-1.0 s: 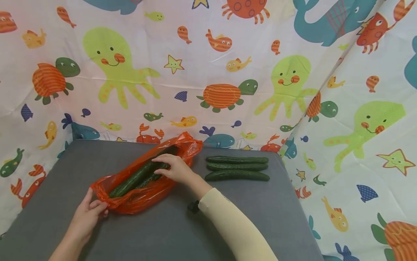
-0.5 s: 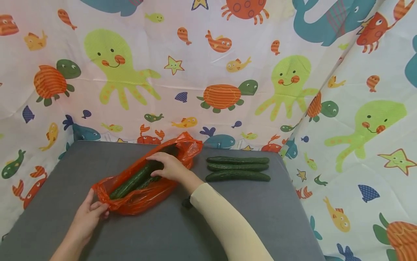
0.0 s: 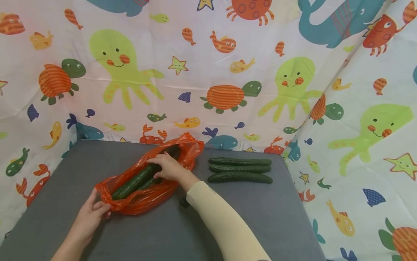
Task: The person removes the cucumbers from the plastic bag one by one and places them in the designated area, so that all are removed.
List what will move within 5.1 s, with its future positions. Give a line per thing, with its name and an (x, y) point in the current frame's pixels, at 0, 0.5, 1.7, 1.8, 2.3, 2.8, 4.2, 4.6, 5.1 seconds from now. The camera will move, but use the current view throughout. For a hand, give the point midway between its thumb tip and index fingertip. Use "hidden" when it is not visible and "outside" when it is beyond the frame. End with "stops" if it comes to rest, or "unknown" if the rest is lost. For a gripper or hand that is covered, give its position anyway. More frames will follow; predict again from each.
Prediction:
green cucumber: (147, 173) (149, 175) (147, 165) (147, 163) (155, 162) (178, 163) (233, 183) (244, 186) (244, 185)
right hand: (153, 169) (154, 174) (150, 165) (150, 164) (159, 163) (177, 164) (227, 183) (240, 184) (241, 183)

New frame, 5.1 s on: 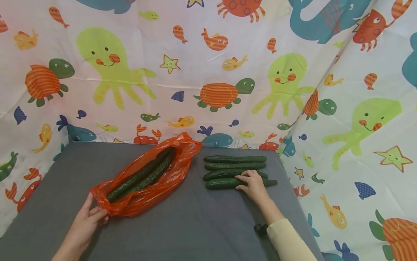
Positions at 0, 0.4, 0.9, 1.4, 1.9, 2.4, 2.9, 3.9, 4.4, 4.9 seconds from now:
green cucumber: (152, 176) (152, 176) (152, 176) (152, 176) (152, 176) (152, 176) (152, 176) (152, 181) (151, 183) (147, 186)
left hand: (103, 197) (102, 199) (106, 199) (107, 198) (106, 199) (107, 199) (108, 200) stops
right hand: (237, 181) (239, 181) (235, 184) (237, 183) (236, 181) (222, 177) (194, 166) (152, 171) (152, 180) (151, 183)

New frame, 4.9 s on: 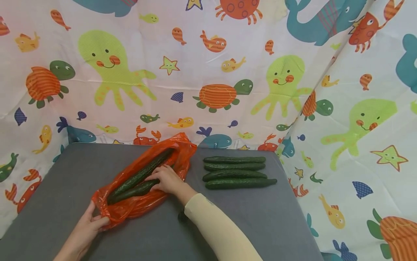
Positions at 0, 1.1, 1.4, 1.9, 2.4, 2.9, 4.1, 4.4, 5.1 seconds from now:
green cucumber: (147, 186) (137, 174) (135, 172) (164, 173) (202, 180) (227, 188) (242, 192) stops
right hand: (150, 184) (142, 174) (141, 173) (167, 174) (198, 181) (223, 189) (237, 190) (229, 190) (183, 180)

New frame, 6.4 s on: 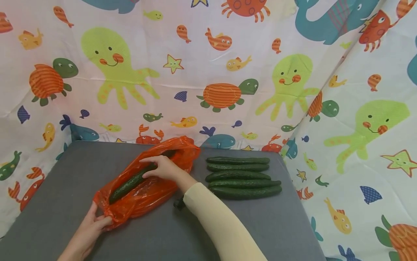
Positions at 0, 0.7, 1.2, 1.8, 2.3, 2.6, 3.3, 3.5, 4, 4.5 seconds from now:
green cucumber: (143, 175) (145, 178) (150, 183) (146, 175) (134, 180) (132, 180) (146, 176) (161, 177) (197, 185) hidden
right hand: (144, 168) (145, 180) (149, 184) (147, 177) (137, 181) (136, 180) (151, 177) (164, 178) (194, 186) unknown

